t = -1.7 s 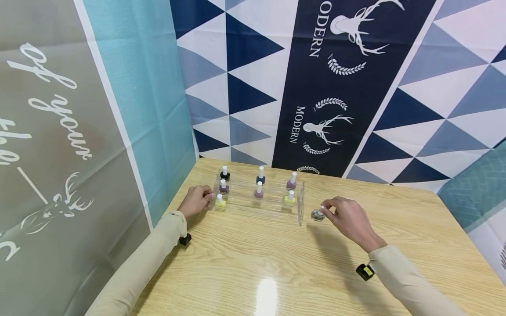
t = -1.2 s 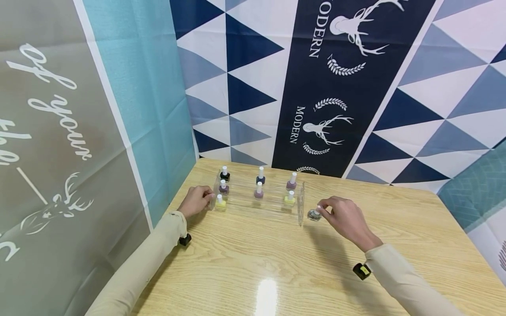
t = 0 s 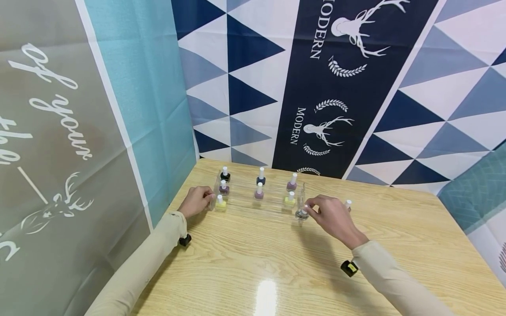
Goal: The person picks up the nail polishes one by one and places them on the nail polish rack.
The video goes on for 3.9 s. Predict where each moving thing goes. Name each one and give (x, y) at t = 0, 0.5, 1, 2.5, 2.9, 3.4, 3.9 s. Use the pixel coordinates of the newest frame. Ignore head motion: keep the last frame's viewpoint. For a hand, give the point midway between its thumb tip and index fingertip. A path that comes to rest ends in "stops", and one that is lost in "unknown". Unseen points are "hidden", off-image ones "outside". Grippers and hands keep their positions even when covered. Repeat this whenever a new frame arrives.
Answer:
gray nail polish bottle: (302, 213) (297, 211) (290, 209) (271, 206) (266, 206) (262, 206) (259, 208)
right hand: (313, 209) (307, 207) (300, 205) (281, 200) (276, 200) (271, 201) (267, 202)

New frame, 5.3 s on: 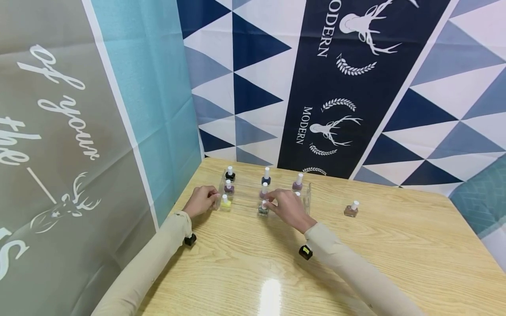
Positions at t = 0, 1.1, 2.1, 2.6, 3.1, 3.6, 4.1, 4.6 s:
right hand: (273, 202) (314, 197) (356, 201) (360, 203) stops

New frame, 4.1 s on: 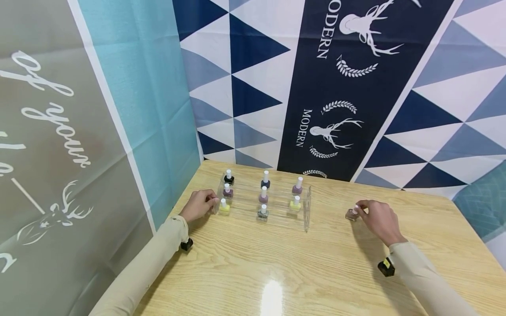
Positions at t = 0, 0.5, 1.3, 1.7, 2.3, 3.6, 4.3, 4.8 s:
pinkish-brown nail polish bottle: (353, 213) (353, 213) (348, 213) (346, 213) (346, 215) (340, 217) (335, 217) (331, 217)
right hand: (364, 208) (365, 209) (360, 208) (358, 209) (358, 210) (352, 213) (347, 213) (343, 212)

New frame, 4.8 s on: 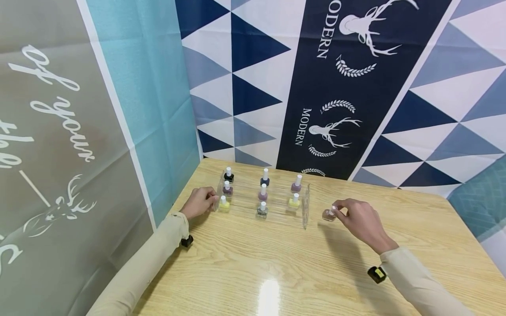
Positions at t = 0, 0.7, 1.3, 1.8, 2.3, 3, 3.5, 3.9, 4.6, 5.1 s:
pinkish-brown nail polish bottle: (330, 214) (325, 212) (322, 211) (318, 211) (314, 210) (309, 210) (305, 209) (301, 209) (297, 211) (295, 213)
right hand: (341, 210) (337, 209) (333, 208) (330, 208) (326, 207) (320, 207) (316, 207) (313, 207) (308, 209) (306, 211)

